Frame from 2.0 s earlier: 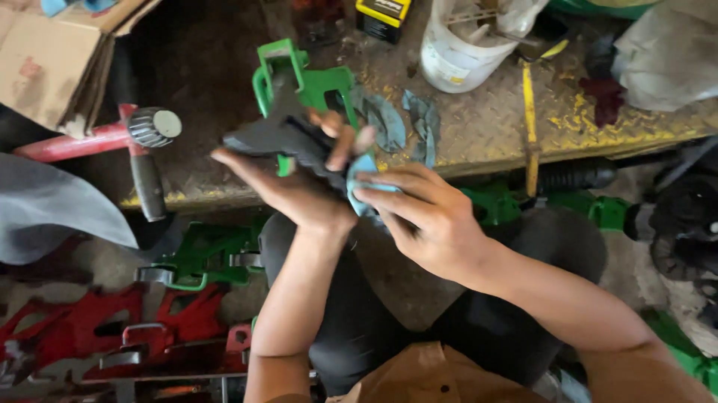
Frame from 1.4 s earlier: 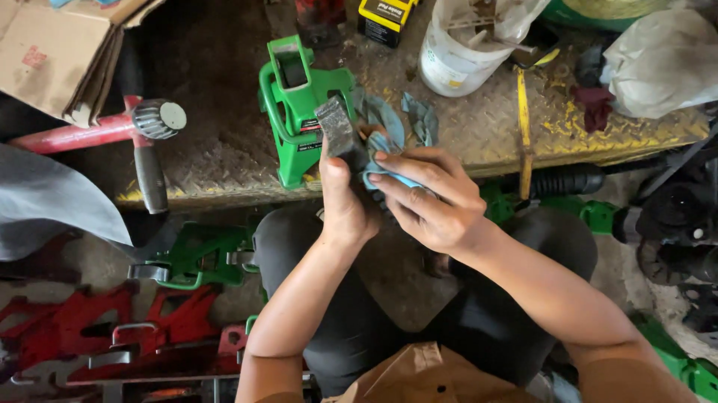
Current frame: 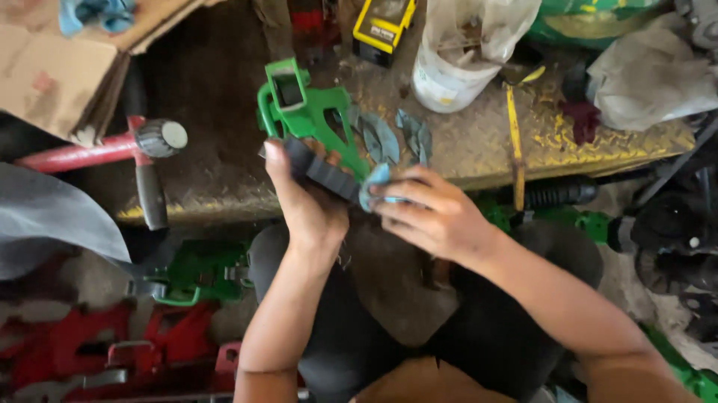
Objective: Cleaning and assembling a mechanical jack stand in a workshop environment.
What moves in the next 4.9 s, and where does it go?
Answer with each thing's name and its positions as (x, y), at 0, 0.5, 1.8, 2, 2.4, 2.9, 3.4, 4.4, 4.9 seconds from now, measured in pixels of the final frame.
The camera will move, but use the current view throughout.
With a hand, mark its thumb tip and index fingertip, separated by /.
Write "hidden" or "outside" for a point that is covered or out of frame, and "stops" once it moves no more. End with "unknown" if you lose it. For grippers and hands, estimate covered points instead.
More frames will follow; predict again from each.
black toothed jack stand ratchet bar: (329, 176) (306, 168) (371, 206) (362, 177) (341, 192) (376, 219) (391, 226) (408, 220) (427, 183)
light blue wiping rag: (376, 188) (379, 182) (385, 179) (378, 191) (377, 200) (384, 231) (400, 274) (427, 177) (437, 137)
left hand: (268, 149)/(308, 149) (211, 149)/(272, 151) (330, 156)/(375, 152) (323, 158)/(365, 147) (291, 178)/(350, 165) (332, 197)/(391, 201) (376, 206)/(386, 195) (374, 212)/(429, 186) (435, 171)/(426, 153)
right hand: (379, 237)/(372, 226) (389, 223)/(386, 214) (386, 198)/(384, 187) (378, 210)/(374, 199) (393, 219)/(394, 207) (408, 253)/(388, 238) (417, 275)/(404, 264) (414, 201)/(415, 168) (418, 164)/(426, 133)

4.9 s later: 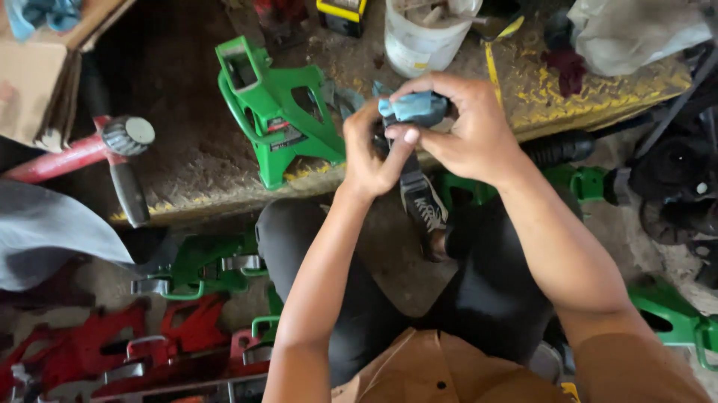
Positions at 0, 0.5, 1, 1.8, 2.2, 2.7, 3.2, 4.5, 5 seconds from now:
black toothed jack stand ratchet bar: (406, 157) (356, 172) (339, 175) (359, 166) (362, 157) (352, 164) (362, 157) (358, 156) (384, 193)
light blue wiping rag: (408, 107) (361, 136) (359, 147) (369, 171) (386, 147) (382, 148) (396, 144) (390, 114) (389, 155)
left hand: (415, 144)/(405, 125) (391, 166)/(327, 117) (360, 176)/(319, 120) (358, 184)/(342, 134) (357, 180)/(345, 136) (349, 179)/(337, 134) (363, 162)/(346, 138) (345, 182)/(335, 137) (414, 228)/(401, 225)
right hand: (392, 138)/(396, 105) (365, 143)/(355, 121) (364, 155)/(347, 133) (385, 180)/(370, 137) (396, 151)/(377, 128) (390, 149)/(375, 130) (386, 143)/(388, 136) (380, 120)/(380, 108) (389, 156)/(384, 148)

